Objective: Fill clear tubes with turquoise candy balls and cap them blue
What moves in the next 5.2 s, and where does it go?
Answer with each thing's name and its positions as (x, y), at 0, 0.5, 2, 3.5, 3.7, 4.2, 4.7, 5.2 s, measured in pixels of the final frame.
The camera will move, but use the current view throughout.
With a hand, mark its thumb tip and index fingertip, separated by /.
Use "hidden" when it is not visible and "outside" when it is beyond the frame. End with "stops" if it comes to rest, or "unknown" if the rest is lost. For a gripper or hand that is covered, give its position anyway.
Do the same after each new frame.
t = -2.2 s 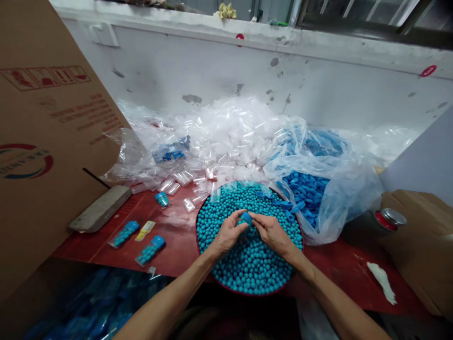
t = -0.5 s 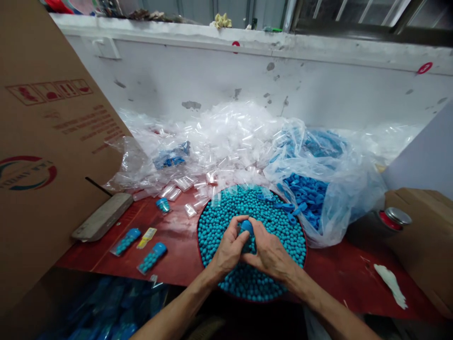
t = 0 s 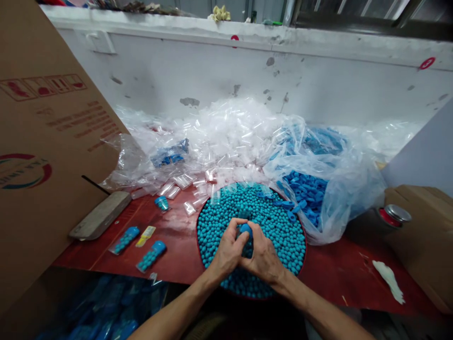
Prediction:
clear tube for turquoise candy: (246, 241) (160, 219) stops
blue tube cap: (245, 230) (168, 213) stops
clear tube for turquoise candy: hidden (245, 214) (244, 220) (245, 226) (246, 222) (247, 225) (248, 229) (248, 238)
blue tube cap: hidden hidden (270, 201) (245, 216) (247, 215) (248, 217) (249, 218) (247, 226)
left hand: (248, 232)/(248, 224) (195, 223)/(195, 213) (252, 221)/(252, 217) (251, 221)/(250, 211) stops
right hand: (237, 253)/(243, 222) (279, 212)/(272, 207) (271, 209)/(268, 210) (254, 219)/(244, 214) (256, 221)/(247, 223) (258, 222)/(249, 217) (257, 223)/(252, 209) (241, 250)/(245, 219)

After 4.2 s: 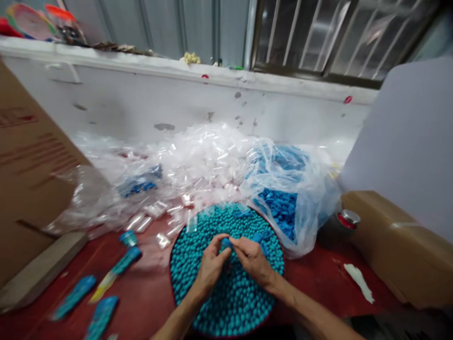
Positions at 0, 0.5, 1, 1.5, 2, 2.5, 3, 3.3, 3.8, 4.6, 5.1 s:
clear tube for turquoise candy: (226, 253) (227, 257) (228, 267) (166, 269) (124, 279) stops
blue tube cap: (226, 244) (228, 244) (227, 254) (173, 259) (135, 270) stops
clear tube for turquoise candy: hidden hidden (223, 235) (223, 235) (219, 235) (225, 236) (226, 241) (224, 242) (222, 246) (222, 253) (223, 260)
blue tube cap: hidden hidden hidden hidden (245, 214) (248, 226) (245, 239) (237, 241) (230, 241) (225, 243) (226, 249)
right hand: (236, 247)/(227, 244) (235, 249)/(229, 234) (221, 283)/(223, 247) (232, 257)/(228, 242) (249, 216)/(243, 214) (245, 229)/(246, 228) (249, 234)/(245, 227) (239, 247)/(239, 241) (233, 245)/(229, 237) (235, 249)/(224, 243) (236, 255)/(227, 250)

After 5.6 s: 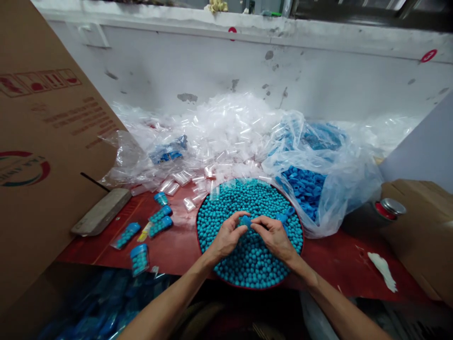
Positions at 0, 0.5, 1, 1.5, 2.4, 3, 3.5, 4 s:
clear tube for turquoise candy: (244, 230) (242, 234) (239, 235) (237, 231) (238, 239) (184, 229) (153, 223) (153, 223)
blue tube cap: (245, 221) (243, 222) (240, 223) (237, 222) (236, 227) (189, 221) (163, 219) (163, 219)
left hand: (248, 226)/(251, 216) (246, 226)/(247, 216) (244, 226)/(244, 218) (241, 229)/(238, 211) (243, 231)/(243, 222) (191, 225)/(192, 214) (189, 200)/(185, 195) unknown
right hand: (253, 226)/(248, 226) (252, 228)/(245, 222) (250, 233)/(242, 222) (238, 234)/(235, 215) (231, 257)/(234, 217) (241, 235)/(239, 211) (225, 220)/(219, 209) (243, 174)/(243, 167)

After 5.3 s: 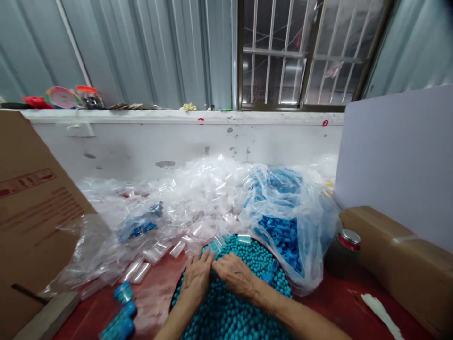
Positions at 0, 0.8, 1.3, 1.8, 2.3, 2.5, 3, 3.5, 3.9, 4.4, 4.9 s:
clear tube for turquoise candy: (210, 264) (202, 292) (223, 306) (223, 303) (221, 309) (223, 308) (230, 305) (228, 307) (230, 298) (230, 303) (230, 308)
clear tube for turquoise candy: (214, 263) (232, 278) hidden hidden hidden hidden hidden hidden hidden hidden hidden
left hand: (207, 273)/(215, 258) (205, 298)/(206, 289) (224, 316)/(227, 292) (221, 311)/(226, 288) (222, 323)/(223, 295) (221, 320)/(225, 297) (233, 330)/(228, 273) (232, 324)/(230, 287) (236, 323)/(232, 275) (242, 322)/(231, 271) (243, 322)/(229, 275)
right hand: (220, 269)/(216, 269) (241, 280)/(235, 282) (234, 270)/(226, 261) (228, 287)/(221, 285) (214, 259)/(212, 258) (225, 269)/(223, 271) (238, 254)/(235, 250) (236, 268)/(234, 266) (229, 270)/(223, 265) (224, 268)/(223, 255) (220, 274)/(220, 261)

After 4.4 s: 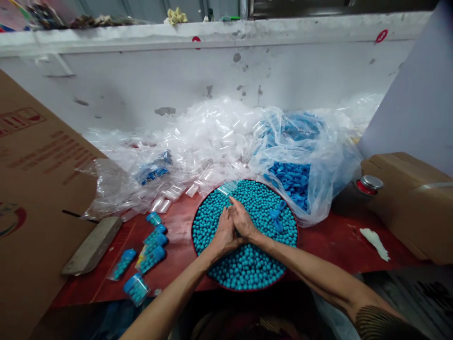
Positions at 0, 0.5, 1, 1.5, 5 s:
left hand: (248, 239)/(240, 206) (249, 239)/(237, 209) (248, 239)/(238, 212) (248, 239)/(240, 212) (246, 226)/(235, 204)
right hand: (233, 203)/(231, 194) (229, 208)/(229, 198) (223, 194)/(221, 191) (239, 214)/(235, 214) (228, 211)/(225, 203)

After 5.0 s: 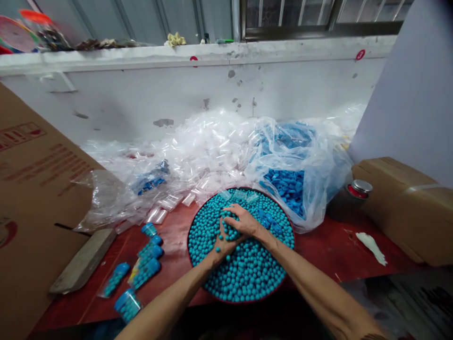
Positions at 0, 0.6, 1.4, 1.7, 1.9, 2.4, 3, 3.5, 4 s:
clear tube for turquoise candy: (230, 230) (234, 228) (230, 228) (228, 230) (229, 236) (229, 240) (229, 245) (230, 247) (230, 250)
blue tube cap: hidden (258, 213) (238, 222) (236, 221) (238, 229) (237, 227) (232, 233) (232, 237) (233, 241)
left hand: (243, 234)/(231, 212) (233, 235)/(233, 215) (234, 231)/(233, 228) (235, 235)/(238, 230) (234, 236)/(237, 232) (235, 237)/(237, 231) (236, 240)/(235, 224) (237, 240)/(236, 228) (236, 247)/(235, 231)
right hand: (224, 219)/(221, 211) (256, 216)/(259, 213) (243, 223)/(235, 216) (241, 221)/(233, 216) (244, 228)/(236, 226) (243, 225)/(239, 226) (239, 228)/(235, 232) (239, 236)/(233, 234) (243, 236)/(239, 216)

